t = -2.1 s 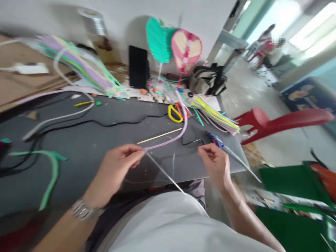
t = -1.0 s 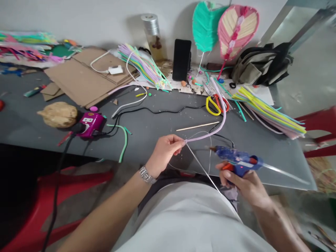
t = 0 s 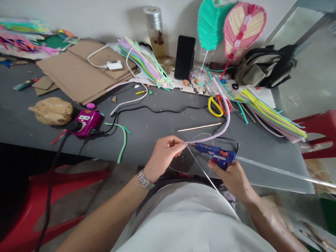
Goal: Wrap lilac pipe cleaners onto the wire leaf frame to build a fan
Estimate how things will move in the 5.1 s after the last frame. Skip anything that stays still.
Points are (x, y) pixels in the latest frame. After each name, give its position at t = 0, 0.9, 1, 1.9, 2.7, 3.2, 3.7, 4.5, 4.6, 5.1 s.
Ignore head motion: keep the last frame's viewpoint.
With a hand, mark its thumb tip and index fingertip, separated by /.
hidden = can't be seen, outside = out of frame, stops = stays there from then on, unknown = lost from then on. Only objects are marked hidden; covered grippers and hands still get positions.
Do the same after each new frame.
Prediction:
blue hot glue gun: (216, 154) (218, 155) (217, 155) (216, 157) (280, 150) (269, 152) stops
lilac pipe cleaner: (227, 125) (229, 125) (232, 125) (232, 126) (223, 126) (229, 125) (259, 110) (253, 126) (242, 127) (233, 126)
wire leaf frame: (201, 166) (201, 166) (201, 166) (202, 167) (201, 164) (206, 163) (216, 152) (203, 158) (202, 158) (200, 155)
left hand: (187, 144)/(184, 149) (187, 144)/(185, 150) (187, 145)/(185, 149) (188, 146)/(185, 150) (188, 143)/(184, 149) (193, 141)/(189, 145) (209, 122)/(203, 126) (201, 141)/(197, 145) stops
right hand: (208, 161)/(209, 165) (209, 162)/(211, 165) (209, 162)/(210, 165) (209, 163)/(210, 164) (266, 152)/(266, 158) (270, 165)/(271, 160) unknown

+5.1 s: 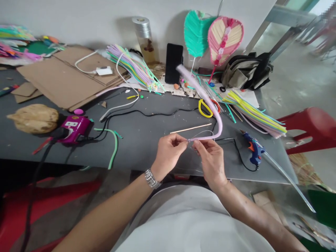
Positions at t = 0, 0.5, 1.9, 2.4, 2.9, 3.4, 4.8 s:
lilac pipe cleaner: (220, 125) (229, 119) (236, 100) (253, 75) (304, 69) (304, 80) (319, 114)
wire leaf frame: (191, 154) (193, 154) (206, 165) (239, 163) (240, 166) (233, 165) (229, 166)
left hand: (189, 142)/(188, 146) (188, 143)/(187, 147) (202, 150)/(201, 149) (226, 154)/(223, 153) (232, 147)/(222, 147) (224, 142)/(216, 147) (222, 142)/(216, 144)
right hand: (195, 140)/(194, 143) (195, 140)/(194, 144) (202, 141)/(204, 148) (224, 138)/(225, 144) (228, 133)/(230, 136) (226, 131)/(227, 136) (223, 138)/(225, 144)

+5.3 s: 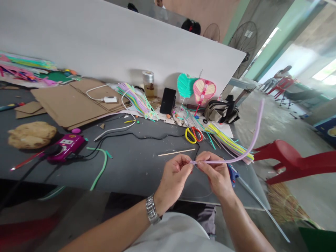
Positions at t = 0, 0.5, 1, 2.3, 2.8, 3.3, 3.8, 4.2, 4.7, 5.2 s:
lilac pipe cleaner: (247, 152) (248, 157) (249, 155) (247, 162) (243, 155) (245, 162) (233, 162) (236, 159) (225, 198) (224, 216)
right hand: (197, 162)/(198, 165) (193, 165)/(195, 166) (195, 163)/(196, 166) (193, 164)/(194, 166) (193, 164)/(194, 166) (195, 163)/(193, 166) (195, 163)/(193, 166) (195, 163)/(194, 166) (197, 165)/(192, 167) (200, 170)/(193, 170)

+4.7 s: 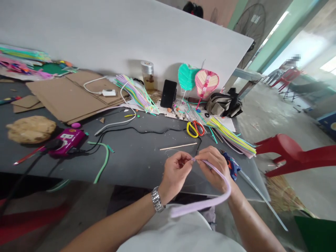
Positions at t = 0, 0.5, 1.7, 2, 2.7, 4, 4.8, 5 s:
lilac pipe cleaner: (228, 192) (228, 209) (233, 228) (223, 223) (200, 207) (198, 196) (201, 184) (202, 184)
wire leaf frame: hidden hidden (188, 174) (185, 162) (175, 150) (176, 178) (181, 175) (182, 176)
left hand: (196, 160)/(193, 162) (199, 162)/(195, 164) (194, 161)/(203, 162) (194, 157)/(195, 157) (197, 148)/(189, 146) (187, 139)/(179, 143) (188, 142)/(182, 147) (192, 145)/(187, 150)
right hand: (200, 159)/(195, 161) (203, 164)/(196, 164) (213, 165)/(209, 170) (209, 160)/(202, 166) (194, 146)/(191, 150) (187, 152)/(183, 146) (205, 148)/(204, 148) (197, 150)/(196, 153)

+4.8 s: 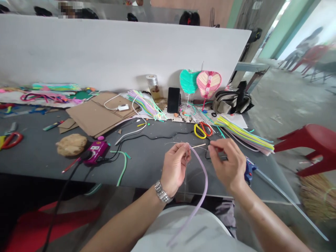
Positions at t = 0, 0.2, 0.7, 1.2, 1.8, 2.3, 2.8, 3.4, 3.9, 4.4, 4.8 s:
lilac pipe cleaner: (206, 183) (209, 184) (214, 187) (217, 187) (218, 185) (216, 186) (212, 175) (210, 170) (185, 171) (137, 177) (141, 178)
wire leaf frame: (186, 175) (189, 176) (192, 174) (195, 171) (195, 171) (193, 171) (190, 169) (190, 169) (188, 161) (176, 152) (191, 160)
left hand: (191, 144)/(187, 148) (195, 146)/(191, 151) (193, 156)/(193, 151) (178, 141)/(172, 146) (180, 139)/(173, 146) (193, 150)/(190, 152) (185, 147)/(184, 149) (175, 151)/(172, 153) (174, 153)/(172, 154) (157, 149)/(153, 151) (170, 149)/(167, 150)
right hand: (209, 147)/(208, 148) (201, 150)/(201, 153) (199, 151)/(199, 154) (199, 151)/(199, 151) (196, 152)/(197, 152) (195, 153)/(195, 152) (201, 146)/(202, 144) (195, 157)/(196, 163) (184, 176)/(186, 185) (253, 166)/(256, 178) (249, 164)/(246, 165)

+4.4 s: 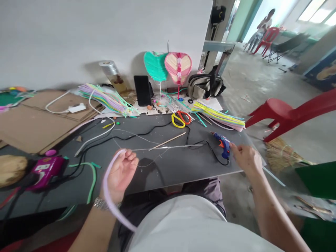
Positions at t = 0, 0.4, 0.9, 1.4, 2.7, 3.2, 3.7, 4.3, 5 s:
blue hot glue gun: (224, 145) (223, 142) (210, 157) (168, 158) (166, 156) (166, 156) (166, 155) (201, 150) (222, 147)
lilac pipe cleaner: (106, 189) (110, 189) (150, 172) hidden (145, 179) (146, 179) (145, 179) (159, 167) (163, 160)
wire leaf frame: (152, 148) (170, 153) (157, 135) hidden (168, 142) (168, 143) (168, 143) (161, 138) (155, 136)
left hand: (127, 151)/(123, 153) (144, 147)/(140, 149) (137, 142)/(135, 147) unknown
right hand: (229, 144)/(233, 154) (226, 143)/(224, 144) (209, 165)/(206, 164) (165, 174)/(159, 169) (162, 165)/(165, 168) (162, 165)/(166, 169) (162, 165)/(164, 168) (195, 158)/(195, 162) (224, 147)/(228, 152)

